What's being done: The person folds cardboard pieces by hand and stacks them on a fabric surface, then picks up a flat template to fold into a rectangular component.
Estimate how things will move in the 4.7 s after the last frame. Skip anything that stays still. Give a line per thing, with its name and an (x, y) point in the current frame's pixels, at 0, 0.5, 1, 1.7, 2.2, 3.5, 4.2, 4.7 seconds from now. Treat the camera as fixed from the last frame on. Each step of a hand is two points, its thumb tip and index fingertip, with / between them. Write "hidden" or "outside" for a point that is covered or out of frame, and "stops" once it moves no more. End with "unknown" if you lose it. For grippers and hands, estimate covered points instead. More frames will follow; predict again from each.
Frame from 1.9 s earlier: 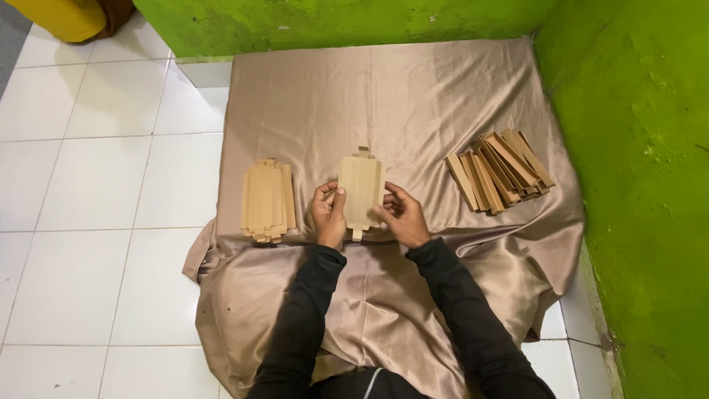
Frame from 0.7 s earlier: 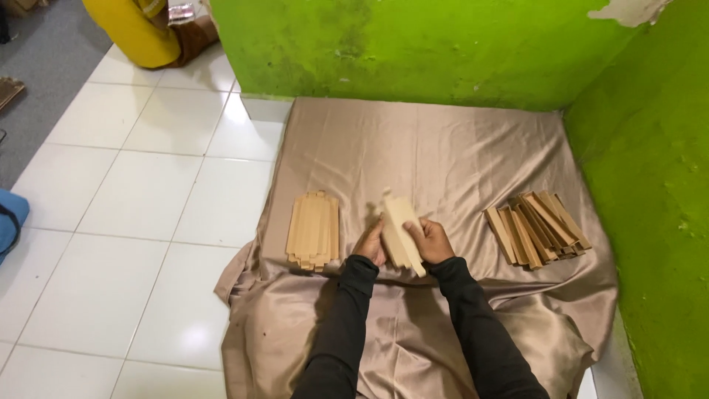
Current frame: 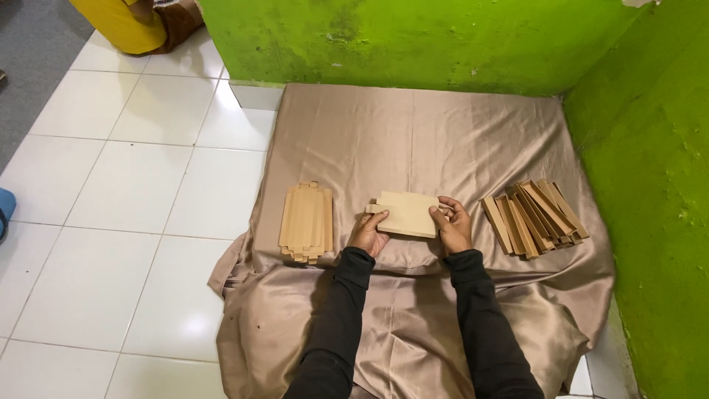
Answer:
tan cardboard box template: (408, 215) (408, 217) (413, 221) (415, 221) (414, 219) (409, 220) (394, 225) (395, 231)
left hand: (389, 210)/(390, 202) (383, 205)/(389, 198) (384, 204)/(391, 202) (385, 204)/(390, 206) (379, 199)/(391, 202) (387, 201)/(387, 199) (381, 245)/(383, 229) (382, 249)/(382, 236)
right hand: (432, 207)/(439, 199) (422, 222)/(448, 198) (438, 217)/(444, 207) (440, 213)/(438, 220) (442, 214)/(442, 226) (443, 217)/(450, 210) (421, 247)/(422, 238) (416, 255)/(423, 239)

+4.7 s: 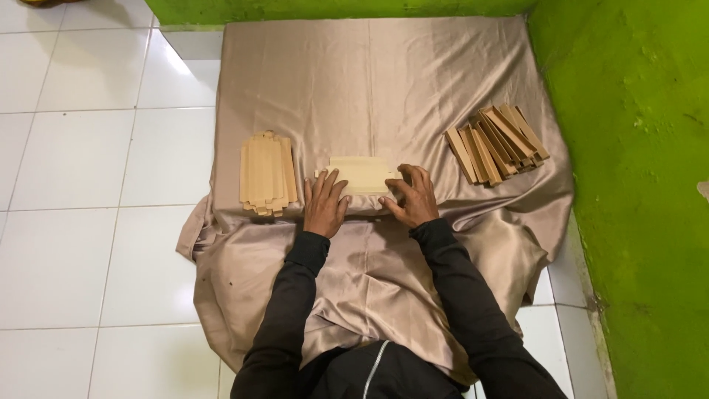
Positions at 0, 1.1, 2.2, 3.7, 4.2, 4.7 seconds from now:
tan cardboard box template: (359, 176) (357, 181) (359, 167) (370, 185) (369, 173) (371, 170)
left hand: (348, 197)/(345, 183) (339, 181)/(343, 177) (352, 186)/(349, 183) (351, 184)/(367, 171) (350, 198)/(333, 168) (354, 174)/(357, 174)
right hand: (382, 198)/(388, 182) (378, 181)/(378, 180) (374, 191)/(362, 179) (391, 196)/(376, 176) (386, 180)/(387, 178) (382, 173)/(382, 173)

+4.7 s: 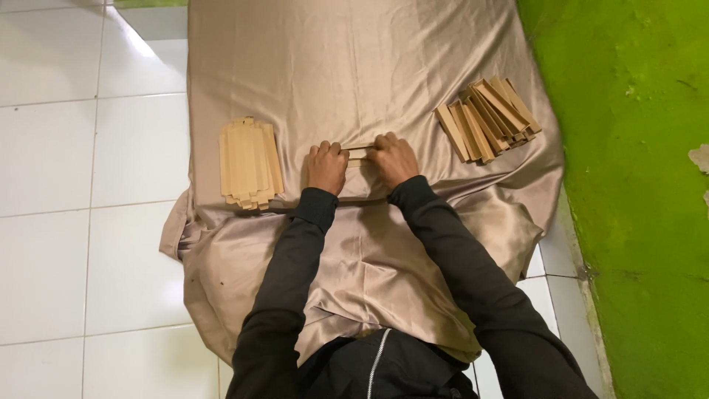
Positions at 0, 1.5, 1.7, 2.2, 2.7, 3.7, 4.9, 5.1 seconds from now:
left hand: (341, 159)/(344, 159) (338, 172)/(339, 170) (331, 168)/(335, 167) (337, 170)/(329, 158) (343, 171)/(325, 141) (348, 170)/(356, 163) (335, 165)/(328, 152) (335, 162)/(331, 148)
right hand: (370, 156)/(371, 157) (367, 161)/(368, 158) (368, 163)/(371, 159) (367, 163)/(388, 148) (383, 170)/(392, 148) (377, 178)/(372, 166) (380, 158)/(389, 150) (378, 156)/(390, 139)

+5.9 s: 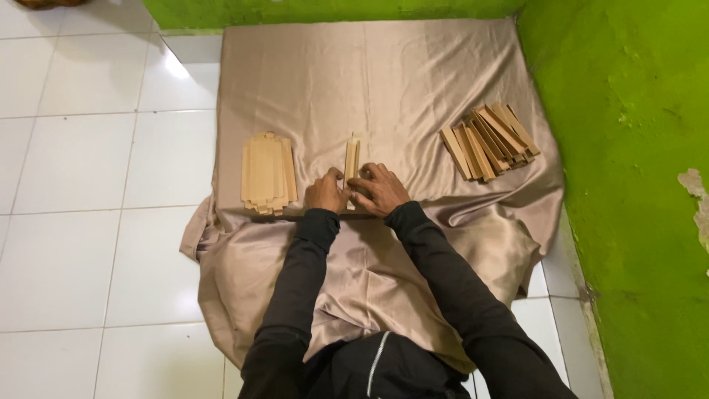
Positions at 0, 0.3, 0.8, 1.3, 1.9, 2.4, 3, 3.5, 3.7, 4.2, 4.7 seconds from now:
left hand: (344, 190)/(340, 179) (352, 191)/(351, 162) (363, 191)/(356, 171) (344, 192)/(355, 180) (357, 202)/(351, 182) (357, 200)/(347, 141) (355, 202)/(358, 135) (347, 197)/(353, 148) (354, 199)/(348, 152) (355, 198)/(351, 157) (359, 196)/(351, 155)
right hand: (354, 194)/(351, 183) (360, 193)/(360, 175) (367, 186)/(370, 176) (368, 196)/(367, 184) (370, 187)/(368, 177) (372, 198)/(360, 158) (378, 190)/(367, 145) (365, 163)/(368, 159) (365, 193)/(366, 145) (368, 210)/(361, 189) (363, 189)/(367, 182)

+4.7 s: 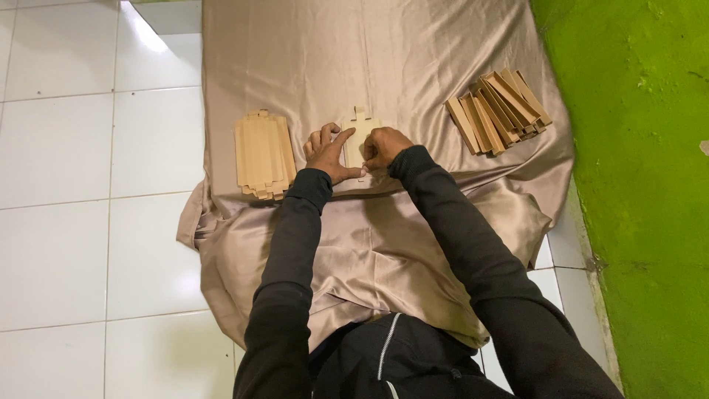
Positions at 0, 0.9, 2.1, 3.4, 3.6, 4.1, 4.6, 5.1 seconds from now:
left hand: (363, 175)/(353, 131) (366, 175)/(349, 121) (349, 138)/(341, 127) (335, 164)/(333, 160) (335, 157)/(334, 139) (344, 163)/(345, 162) (342, 158)/(338, 150) (342, 159)/(334, 137)
right hand: (367, 167)/(370, 160) (358, 118)/(359, 117) (375, 181)/(379, 173) (388, 158)/(392, 154) (384, 153)/(386, 145) (381, 161)/(383, 159) (384, 156)/(388, 152) (388, 150)/(384, 147)

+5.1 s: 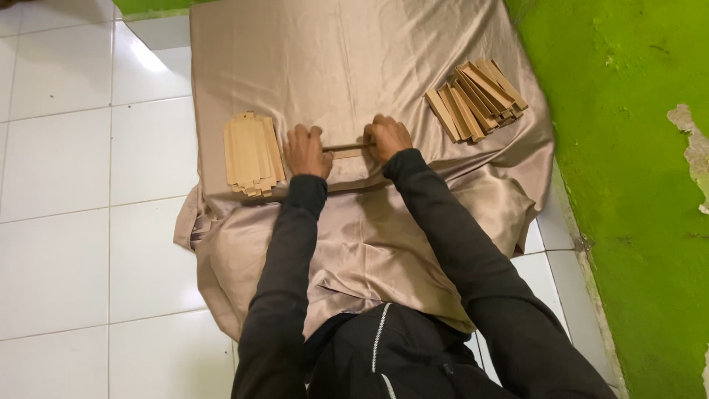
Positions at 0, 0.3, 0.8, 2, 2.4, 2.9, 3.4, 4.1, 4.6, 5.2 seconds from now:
left hand: (328, 155)/(318, 135) (349, 153)/(334, 153) (328, 147)/(336, 139) (321, 150)/(311, 138) (333, 160)/(334, 143) (331, 161)/(330, 156) (355, 149)/(353, 146) (352, 157)/(352, 144) (352, 157)/(352, 143) (338, 156)/(329, 146)
right hand: (372, 145)/(367, 141) (357, 164)/(361, 158) (364, 153)/(366, 151) (366, 145)/(384, 128) (364, 152)/(366, 128) (371, 161)/(367, 152) (378, 151)/(376, 141) (379, 144)/(376, 138) (381, 150)/(378, 135) (379, 150)/(377, 134)

